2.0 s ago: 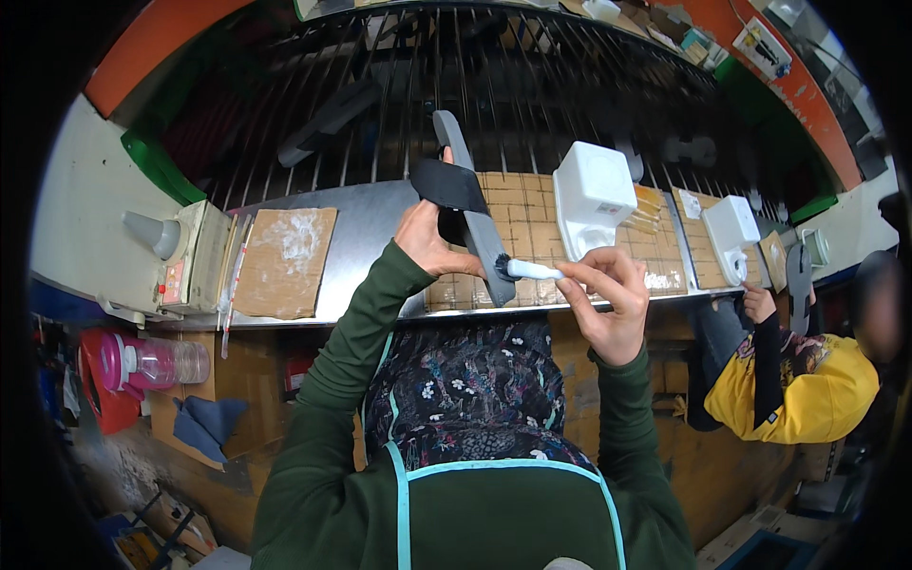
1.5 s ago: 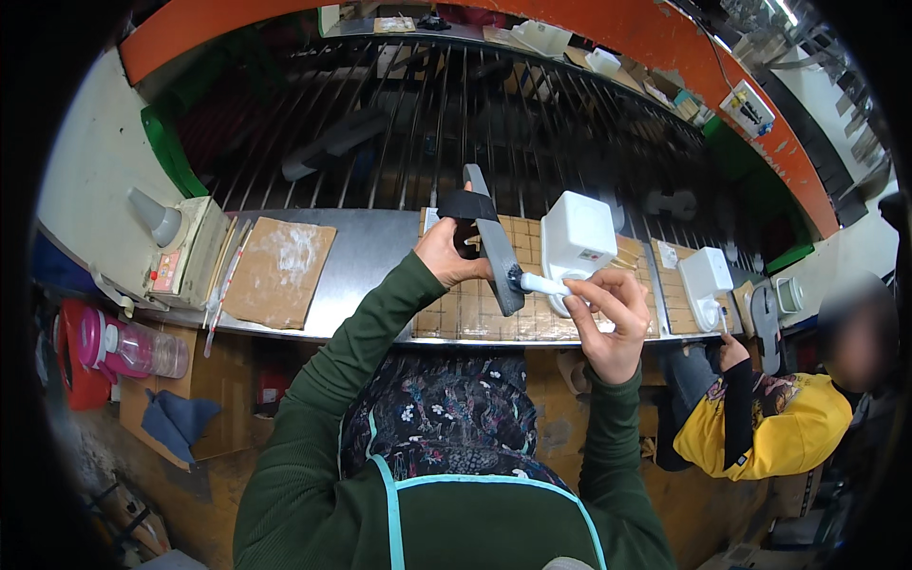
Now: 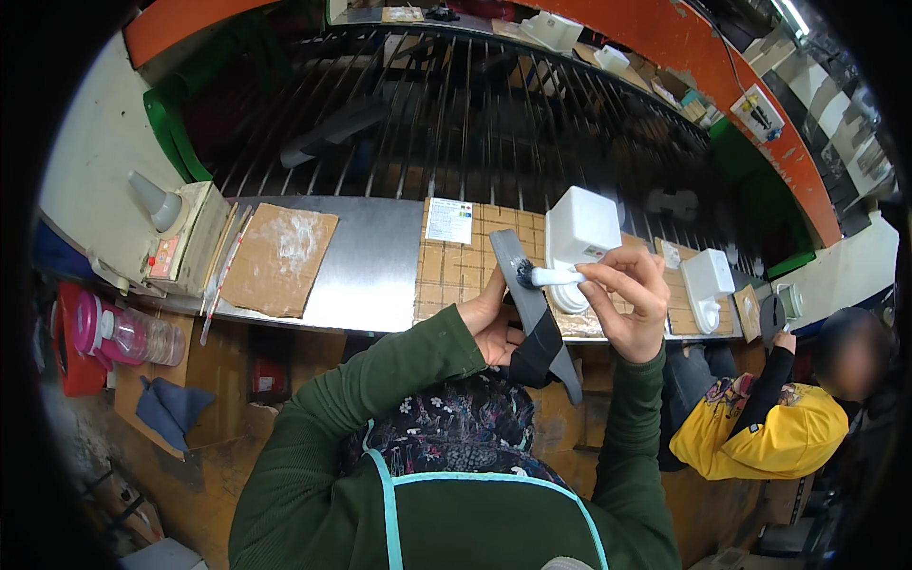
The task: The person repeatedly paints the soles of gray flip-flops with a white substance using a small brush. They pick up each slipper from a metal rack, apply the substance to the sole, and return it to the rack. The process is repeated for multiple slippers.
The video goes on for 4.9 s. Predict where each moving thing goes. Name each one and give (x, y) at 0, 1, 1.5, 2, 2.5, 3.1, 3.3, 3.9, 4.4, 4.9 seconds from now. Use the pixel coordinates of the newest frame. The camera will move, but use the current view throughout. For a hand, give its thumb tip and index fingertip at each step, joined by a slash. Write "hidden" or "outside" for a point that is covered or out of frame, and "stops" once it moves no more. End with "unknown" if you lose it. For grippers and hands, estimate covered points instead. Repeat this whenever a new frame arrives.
gray flip-flop with black strap: (537, 316) (532, 353) (529, 352) (528, 358) (526, 357) (524, 346) (519, 350) (465, 263) (420, 246) (438, 249)
small white brush: (570, 276) (555, 308) (557, 320) (561, 297) (557, 309) (555, 313) (542, 286) (552, 306) (558, 319) (571, 327)
left hand: (497, 255)/(547, 301) (482, 272)/(564, 318) (472, 278)/(550, 317) (480, 286)/(549, 342) (486, 282)/(544, 341) (503, 295)/(544, 329) (504, 299)/(533, 312) (413, 254)/(459, 235) (349, 253)/(412, 226) (398, 285)/(417, 260)
right hand: (586, 286)/(586, 267) (568, 316)/(569, 299) (570, 328)/(570, 311) (572, 307)/(576, 290) (567, 315)/(567, 299) (555, 318)/(556, 304) (543, 288)/(544, 275) (586, 294)/(596, 268) (565, 305)/(543, 290) (557, 311)/(558, 334)

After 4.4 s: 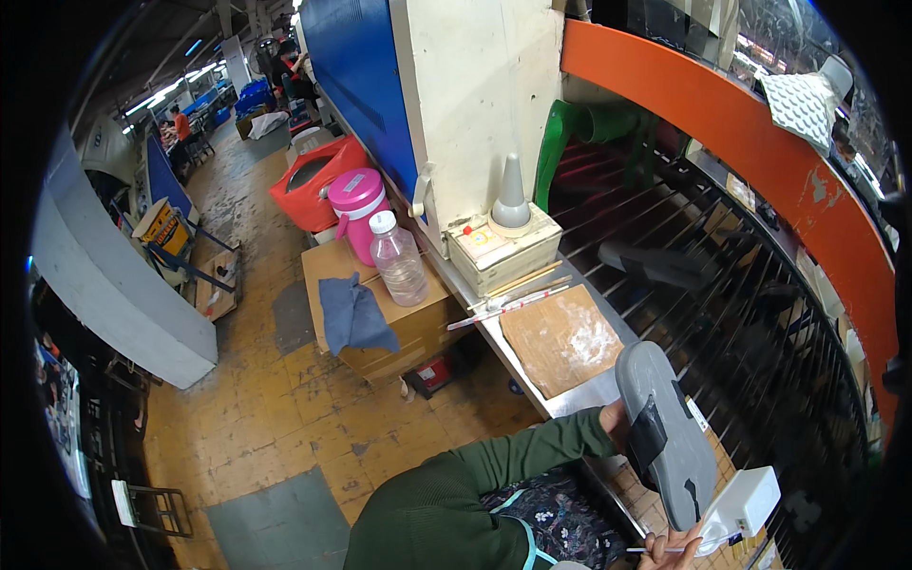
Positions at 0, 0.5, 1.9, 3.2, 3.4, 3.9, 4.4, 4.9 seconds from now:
gray flip-flop with black strap: (665, 430) (674, 443) (623, 441) (701, 486) (696, 486) (692, 492) stops
small white brush: (681, 547) (683, 559) (699, 564) (705, 533) (702, 522) (729, 508) (729, 514) (723, 521)
left hand: (624, 394)/(669, 410) (628, 442)/(657, 439) (613, 416)/(625, 411) (684, 497)/(690, 482) (676, 500)/(684, 484) (668, 503)/(676, 490) stops
right hand: (694, 542)/(692, 521) (687, 542)/(671, 557) (696, 569)/(699, 569) (700, 539)/(711, 531) (698, 528)/(708, 521) (719, 519)/(734, 512) (720, 525)/(736, 515) (717, 532)/(732, 522)

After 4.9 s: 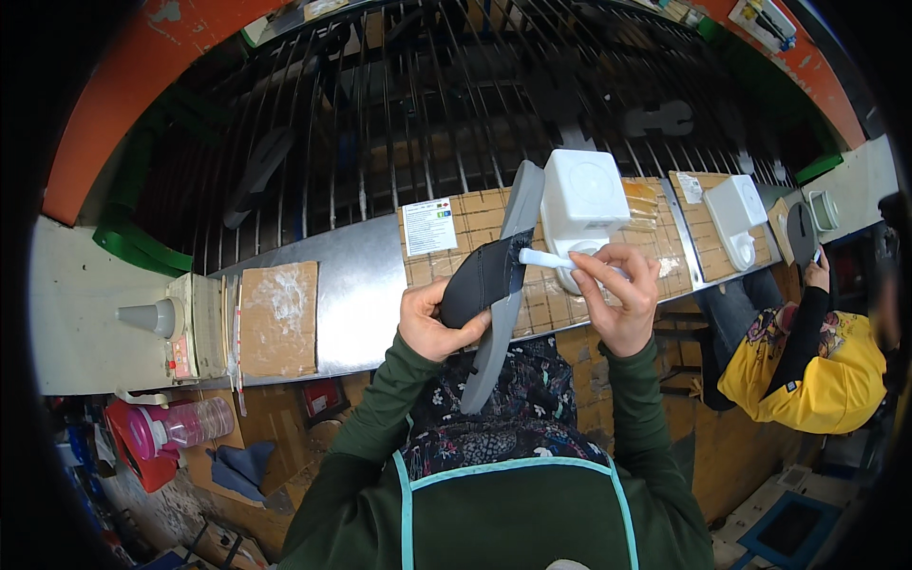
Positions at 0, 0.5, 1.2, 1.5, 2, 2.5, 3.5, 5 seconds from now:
gray flip-flop with black strap: (502, 285) (498, 280) (492, 274) (491, 266) (485, 247) (476, 240) (458, 260) (431, 243)
small white brush: (564, 262) (562, 273) (549, 288) (548, 289) (540, 294) (533, 300) (515, 310) (534, 290)
left hand: (485, 317)/(481, 296) (479, 313)/(476, 287) (471, 304)/(470, 271) (470, 292)/(468, 264) (465, 271)/(462, 243) (459, 253)/(453, 233) (439, 273)/(426, 223) (449, 281)/(409, 252)
right hand: (575, 275)/(575, 254) (573, 283)/(572, 264) (560, 298)/(558, 280) (558, 299)/(556, 279) (548, 304)/(547, 283) (541, 308)/(539, 291) (528, 306)/(519, 289) (541, 301)/(541, 283)

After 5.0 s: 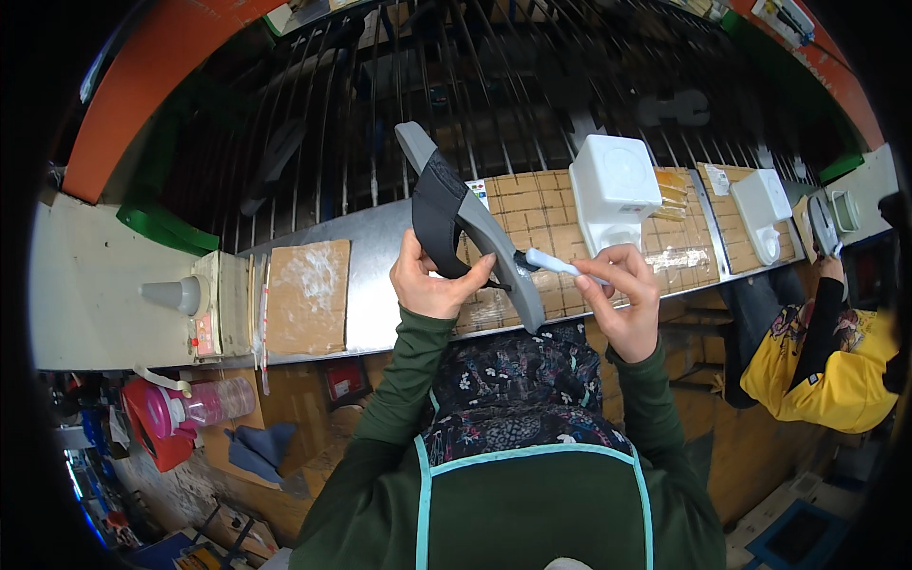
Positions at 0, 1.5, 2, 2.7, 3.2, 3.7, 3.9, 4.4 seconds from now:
gray flip-flop with black strap: (467, 221) (471, 209) (477, 198) (540, 199) (548, 192) (531, 219) (486, 224) (450, 213)
small white brush: (570, 269) (579, 272) (588, 261) (610, 212) (622, 206) (579, 225) (569, 205) (519, 245)
left hand: (485, 260)/(446, 229) (486, 240)/(443, 219) (487, 209)/(452, 194) (522, 177)/(518, 183) (534, 167)/(532, 188) (525, 195)/(539, 196) (482, 231)/(501, 197) (418, 242)/(445, 218)
right hand: (576, 281)/(577, 262) (585, 285)/(589, 267) (591, 275)/(595, 255) (618, 234)/(623, 209) (633, 222)/(635, 199) (588, 234)/(583, 214) (578, 231)/(576, 210) (525, 274)/(526, 248)

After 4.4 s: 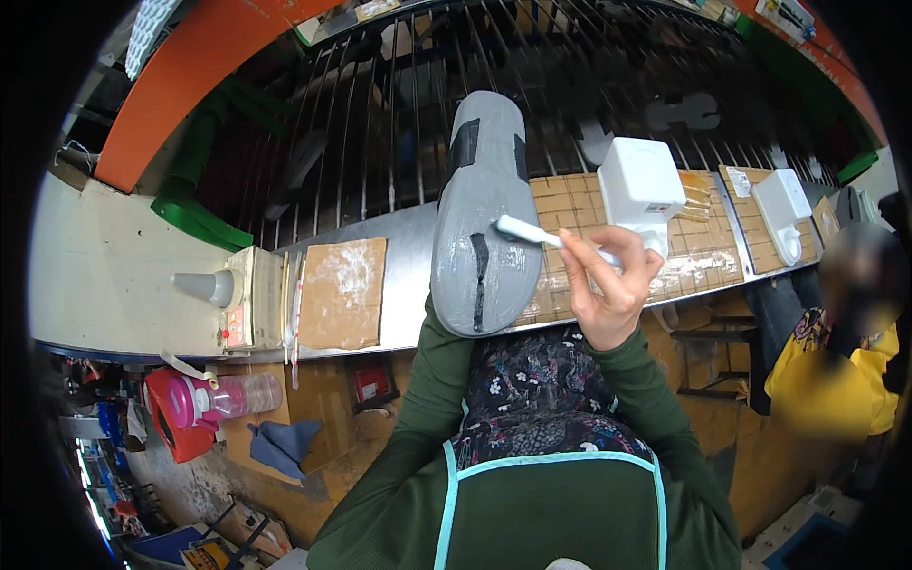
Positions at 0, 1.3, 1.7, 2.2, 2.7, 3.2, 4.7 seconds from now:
gray flip-flop with black strap: (484, 214) (478, 233) (401, 167) (412, 148) (410, 139) stops
small white brush: (553, 239) (563, 217) (691, 287) (738, 274) (740, 274) (742, 268) (743, 267)
left hand: (454, 240)/(479, 218) (438, 267)/(453, 239) (373, 176)/(391, 158) (428, 133)/(433, 133) (423, 124)/(431, 118) (427, 134)/(436, 126) (458, 137)/(433, 160)
right hand: (558, 268)/(559, 241) (563, 239)/(563, 222) (695, 297)/(692, 279) (749, 278)/(751, 262) (749, 274)/(750, 261) (749, 268)/(748, 255) (753, 265)/(750, 253)

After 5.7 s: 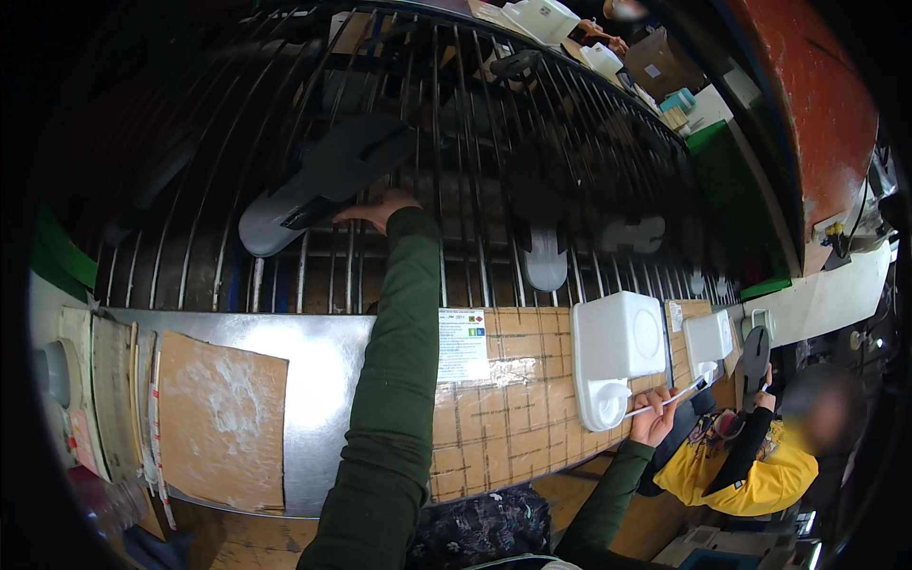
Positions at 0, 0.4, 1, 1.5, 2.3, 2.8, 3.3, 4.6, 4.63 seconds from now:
small white brush: (668, 399) (664, 400) (658, 405) (652, 400) (622, 419) (629, 424) (659, 383) (622, 425) (622, 424)
gray flip-flop with black strap: (539, 214) (539, 214) (521, 221) (515, 179) (456, 442) (457, 425) (423, 398) (404, 434) (409, 435)
left hand: (375, 184)/(336, 204) (444, 212)/(376, 221) (532, 245)/(504, 247) (486, 208)/(491, 211) (443, 519)/(442, 482) (478, 459)/(458, 412) (439, 455)/(422, 402) (281, 464)/(364, 409) (286, 463)/(369, 408)
right hand: (676, 399)/(678, 388) (675, 399)/(677, 391) (667, 403)/(671, 396) (662, 400)/(667, 391) (617, 423)/(620, 418) (628, 425)/(631, 419) (639, 384)/(644, 397) (618, 423)/(622, 417) (617, 422)/(621, 416)

